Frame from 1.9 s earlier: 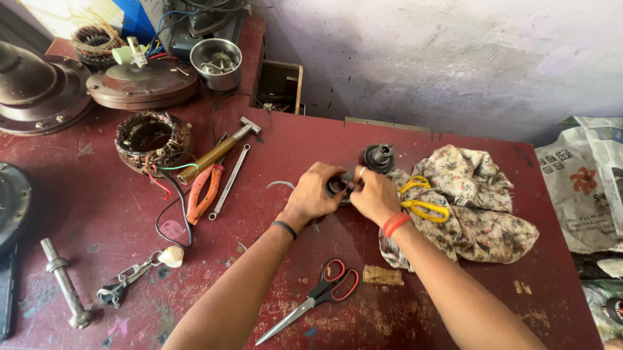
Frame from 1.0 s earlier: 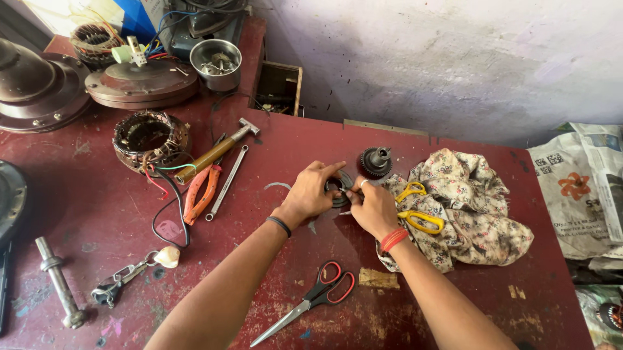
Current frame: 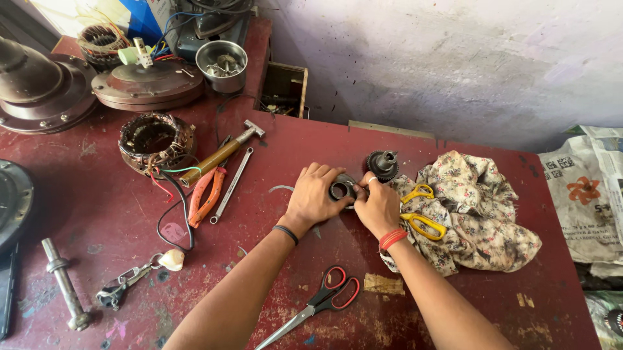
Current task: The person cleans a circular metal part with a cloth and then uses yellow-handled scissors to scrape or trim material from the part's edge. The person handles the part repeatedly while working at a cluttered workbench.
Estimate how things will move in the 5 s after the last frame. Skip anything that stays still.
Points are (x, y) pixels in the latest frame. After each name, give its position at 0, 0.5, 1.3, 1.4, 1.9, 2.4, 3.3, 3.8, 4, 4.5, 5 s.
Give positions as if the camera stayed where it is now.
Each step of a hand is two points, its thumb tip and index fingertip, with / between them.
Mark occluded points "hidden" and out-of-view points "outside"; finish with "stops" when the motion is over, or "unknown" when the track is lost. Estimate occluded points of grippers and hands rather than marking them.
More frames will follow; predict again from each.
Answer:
yellow-handled scissors: (407, 211) (407, 216) (408, 214) (410, 215) (409, 218) (408, 212) (406, 198) (410, 205) (406, 196) (407, 203) (413, 218)
left hand: (347, 203)/(341, 171) (345, 197)/(346, 171) (346, 193)/(342, 177) (345, 194)/(342, 178) (339, 192)/(345, 172) (344, 195)/(340, 176) (343, 195)/(340, 176) (344, 195)/(339, 176) (344, 194)/(340, 175) (350, 197)/(338, 179) (349, 199)/(340, 182)

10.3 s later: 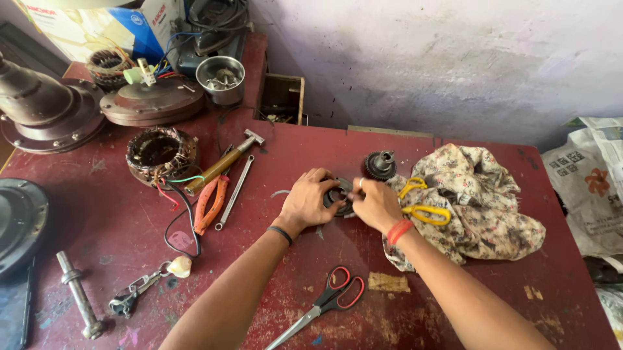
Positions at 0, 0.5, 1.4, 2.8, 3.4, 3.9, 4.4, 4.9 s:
yellow-handled scissors: (406, 204) (413, 212) (406, 199) (487, 270) stops
left hand: (339, 203)/(335, 185) (347, 206)/(333, 190) (340, 204)/(338, 186) (337, 217)/(345, 177) (333, 214)/(344, 171) (342, 218)/(334, 174) (330, 217)/(334, 167) (329, 215)/(335, 167)
right hand: (351, 192)/(356, 194) (365, 191)/(369, 194) (355, 194)/(356, 194) (370, 203)/(373, 193) (358, 214)/(350, 207) (352, 195)/(350, 182) (350, 220)/(346, 217) (355, 209)/(352, 202)

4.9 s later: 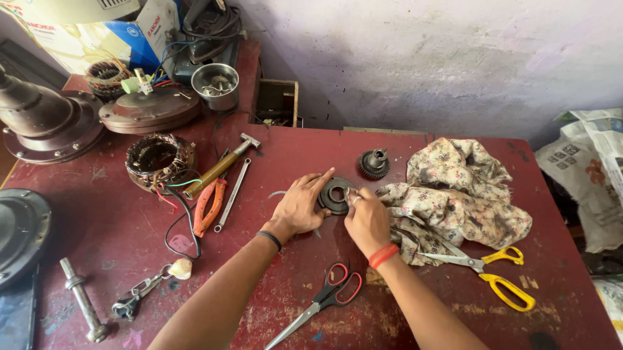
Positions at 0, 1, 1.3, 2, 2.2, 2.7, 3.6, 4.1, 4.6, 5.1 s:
circular dark metal part: (337, 195) (333, 194) (323, 198) (320, 197) (320, 198) (326, 198) (326, 195) (326, 183) stops
floral cloth: (456, 201) (453, 200) (453, 203) (451, 196) (449, 195) (449, 191) (451, 190) (445, 192) stops
yellow-handled scissors: (476, 264) (476, 264) (476, 264) (476, 264) (476, 264) (476, 264) (476, 264) (476, 264) (453, 288) (450, 254)
left hand: (326, 214)/(329, 167) (316, 211)/(330, 171) (326, 216)/(328, 174) (329, 218)/(322, 170) (329, 218)/(320, 168) (324, 221)/(336, 176) (327, 214)/(310, 165) (332, 210)/(320, 165) (332, 202)/(322, 167) (334, 202)/(325, 169)
right hand: (351, 208)/(348, 201) (350, 215)/(350, 208) (356, 205)/(355, 197) (333, 177)/(335, 176) (335, 187)/(335, 187) (362, 205)/(361, 200) (350, 195)/(351, 195) (482, 218)/(489, 209) (440, 278)/(453, 250) (423, 245)/(418, 243)

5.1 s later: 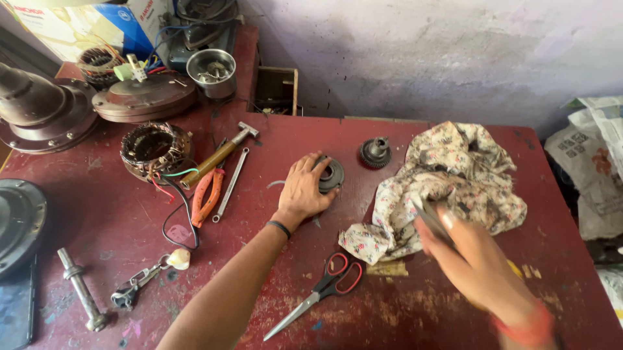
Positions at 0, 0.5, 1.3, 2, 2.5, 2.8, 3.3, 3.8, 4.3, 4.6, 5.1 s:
yellow-handled scissors: (458, 243) (405, 204) (405, 200) (402, 200) (401, 193) (402, 193) (403, 192) (403, 194) (401, 194) (400, 192) (398, 199)
right hand: (427, 235)/(422, 233) (363, 180)/(358, 169) (355, 183)/(353, 178) (355, 181)/(352, 179) (354, 176)/(352, 176) (357, 178)/(354, 176) (357, 178)/(353, 175) (355, 182)/(350, 177) (358, 185)/(351, 180) stops

